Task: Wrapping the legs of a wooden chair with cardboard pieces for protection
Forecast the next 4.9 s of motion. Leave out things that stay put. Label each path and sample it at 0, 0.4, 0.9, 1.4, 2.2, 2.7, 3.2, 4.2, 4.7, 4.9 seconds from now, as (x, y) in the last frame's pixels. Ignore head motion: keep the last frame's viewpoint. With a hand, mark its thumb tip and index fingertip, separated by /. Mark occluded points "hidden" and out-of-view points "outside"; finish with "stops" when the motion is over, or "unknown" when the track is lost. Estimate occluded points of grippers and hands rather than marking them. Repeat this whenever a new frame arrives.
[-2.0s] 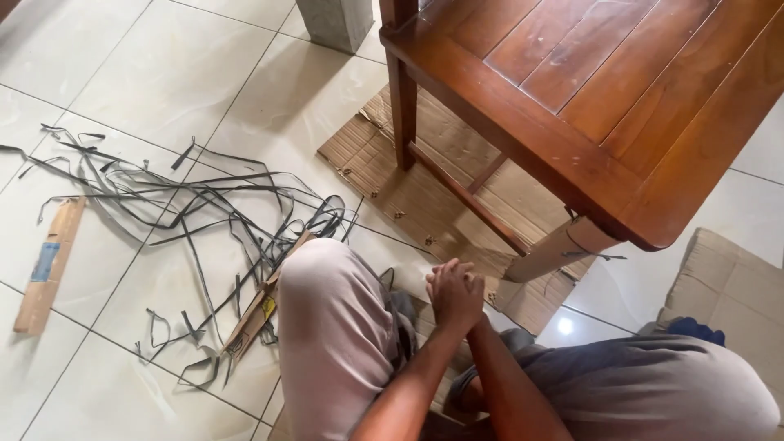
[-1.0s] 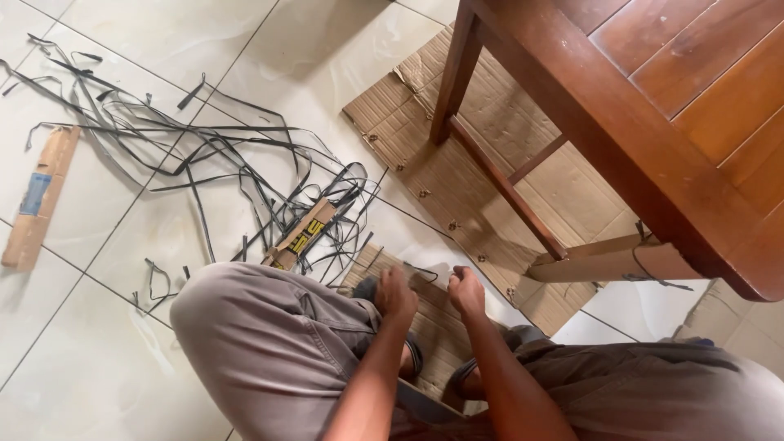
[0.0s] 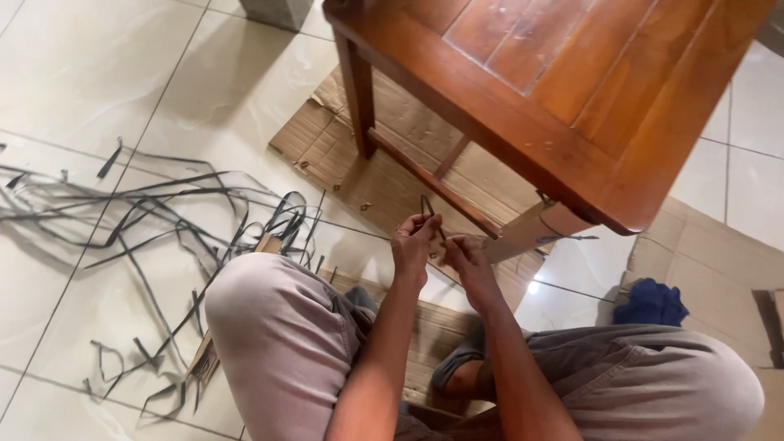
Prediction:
short black tie strip: (430, 218) (519, 252) (544, 233) (534, 236) (532, 255) (531, 266) (524, 265) (533, 254) stops
left hand: (439, 218)/(435, 219) (478, 213)/(474, 213) (516, 211)/(524, 203) (509, 229)/(510, 226) (521, 261)/(518, 268) (524, 274)/(520, 277) (508, 282)/(516, 282) (519, 258)/(508, 258) (515, 258)/(513, 259) (522, 259)/(518, 261)
right hand: (451, 239)/(443, 238) (528, 272)/(535, 282) (567, 237)/(563, 237) (546, 250)/(539, 254) (523, 271)/(516, 275) (537, 276)/(536, 275) (515, 265)/(519, 266) (521, 269)/(522, 267) stops

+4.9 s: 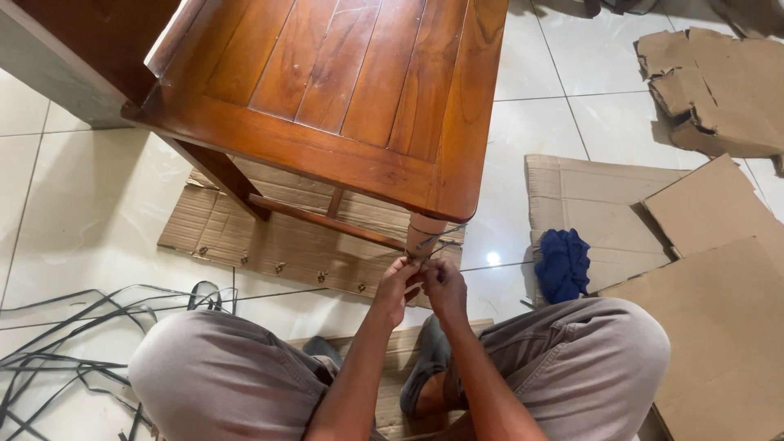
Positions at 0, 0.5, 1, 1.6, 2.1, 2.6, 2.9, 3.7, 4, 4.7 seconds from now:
left hand: (419, 259)/(418, 262) (419, 274)/(423, 267) (420, 276)/(414, 285) (412, 263)/(411, 275) (425, 256)/(429, 272) (414, 256)/(418, 274) (417, 261)/(413, 266) (428, 276)/(424, 271) (427, 275)/(424, 268) (422, 274)/(423, 268)
right hand: (428, 270)/(425, 270) (427, 274)/(424, 269) (437, 277)/(438, 271) (452, 247)/(449, 256) (451, 232)/(459, 236) (444, 237)/(446, 228) (442, 244)/(446, 249) (426, 267)/(430, 264) (423, 269)/(429, 264) (433, 273)/(431, 264)

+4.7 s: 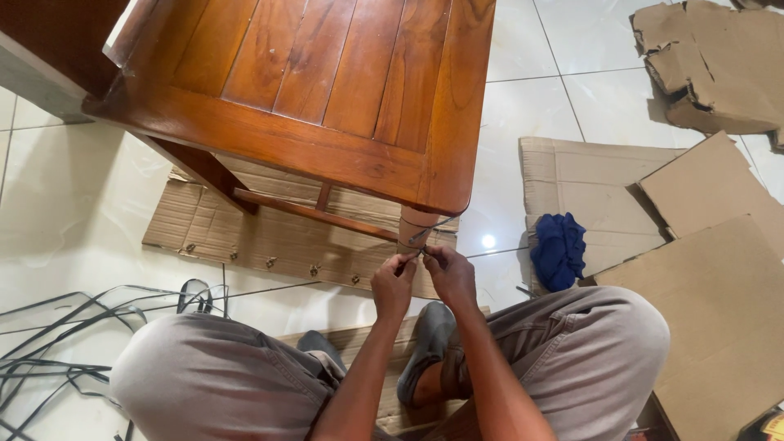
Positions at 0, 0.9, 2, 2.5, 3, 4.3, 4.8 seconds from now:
right hand: (426, 262)/(425, 253) (432, 260)/(423, 250) (424, 258)/(421, 250) (425, 258)/(425, 254) (424, 259)/(421, 252) (427, 254)/(421, 250) (439, 243)/(446, 239)

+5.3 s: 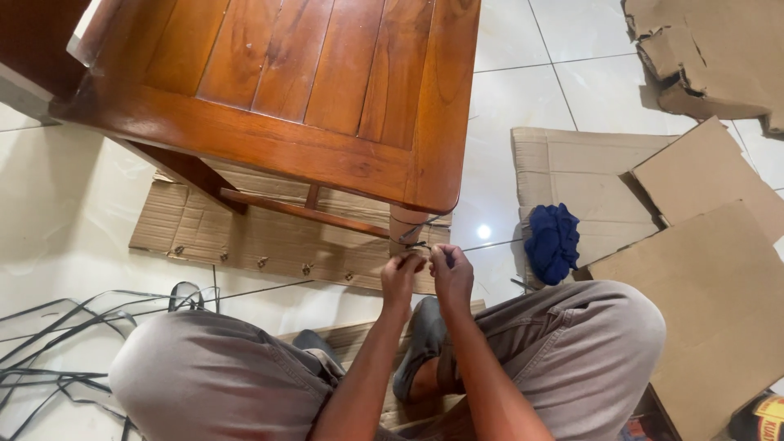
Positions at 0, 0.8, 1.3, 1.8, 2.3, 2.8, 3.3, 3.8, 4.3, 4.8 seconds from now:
left hand: (421, 256)/(417, 257) (421, 245)/(418, 255) (420, 248)/(414, 254) (417, 248)/(413, 253) (415, 249)/(411, 252) (415, 250)/(411, 254) (406, 250)/(395, 248) (399, 252)/(393, 245) (395, 255)/(388, 242) (388, 264)/(385, 249)
right hand: (434, 250)/(434, 251) (441, 254)/(441, 260) (423, 228)/(425, 226) (427, 231)/(431, 233) (426, 221)/(430, 214) (422, 225)/(422, 220) (424, 226)/(421, 224) (425, 228)/(423, 231) (420, 245)/(421, 230) (405, 266)/(415, 238)

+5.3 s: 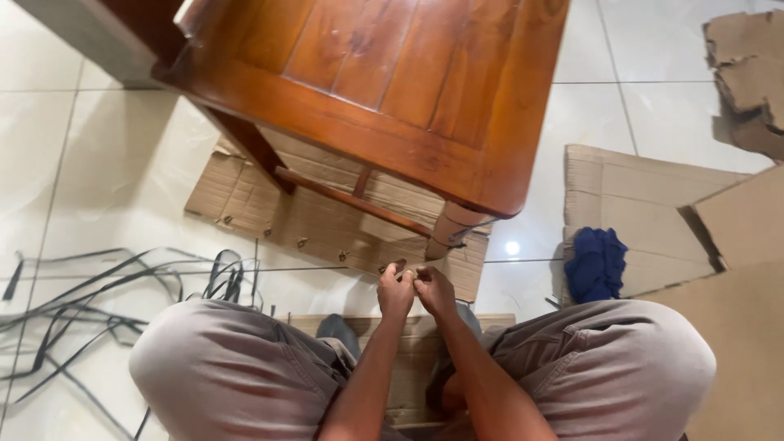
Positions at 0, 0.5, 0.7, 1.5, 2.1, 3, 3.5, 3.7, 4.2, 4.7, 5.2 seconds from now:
short black tie strip: hidden hidden hidden (274, 302) (322, 268) (448, 262) (454, 267) (448, 268) (453, 252) (445, 250) (438, 248)
left hand: (409, 273)/(406, 262) (335, 298)/(329, 288) (302, 313)/(295, 305) (315, 291)/(309, 281) (294, 254)/(283, 251) (446, 250)/(442, 250) (457, 252)/(453, 253) (445, 250)/(443, 252) (419, 241)/(415, 243) (421, 251)/(415, 251) (402, 246)/(406, 252)
right hand: (414, 282)/(418, 271) (341, 303)/(341, 294) (322, 312)/(324, 300) (333, 300)/(327, 287) (350, 274)/(348, 277) (451, 276)/(449, 264) (458, 259)/(458, 253) (454, 261)/(453, 263) (484, 252)/(483, 260) (465, 219)/(467, 218) (459, 222)/(461, 226)

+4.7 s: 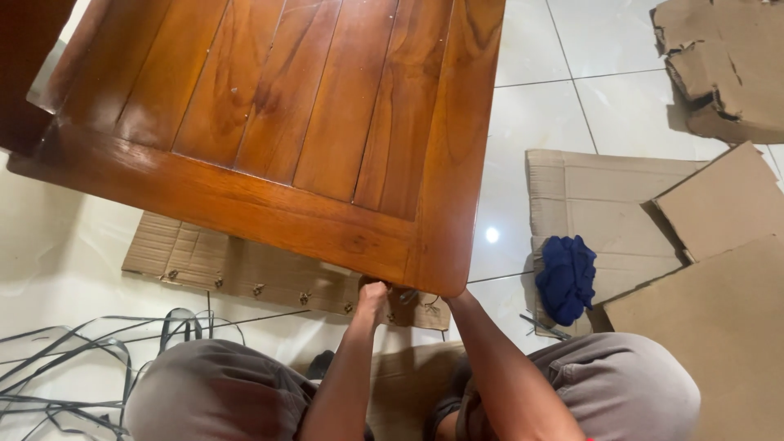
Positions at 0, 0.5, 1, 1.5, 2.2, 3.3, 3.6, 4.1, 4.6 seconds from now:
left hand: (392, 287)/(386, 288) (372, 284)/(376, 290) (379, 283)/(375, 288) (406, 293)/(405, 292) (417, 297)/(416, 300) (411, 295)/(412, 292) (411, 296)/(411, 290) (409, 289)/(405, 289) (402, 285)/(404, 286)
right hand: (431, 257)/(434, 254) (425, 260)/(429, 264) (428, 280)/(430, 288) (418, 296)/(417, 300) (420, 304)/(418, 300) (421, 290)/(420, 289) (421, 286)/(420, 283) (423, 287)/(422, 289) (413, 290)/(419, 290)

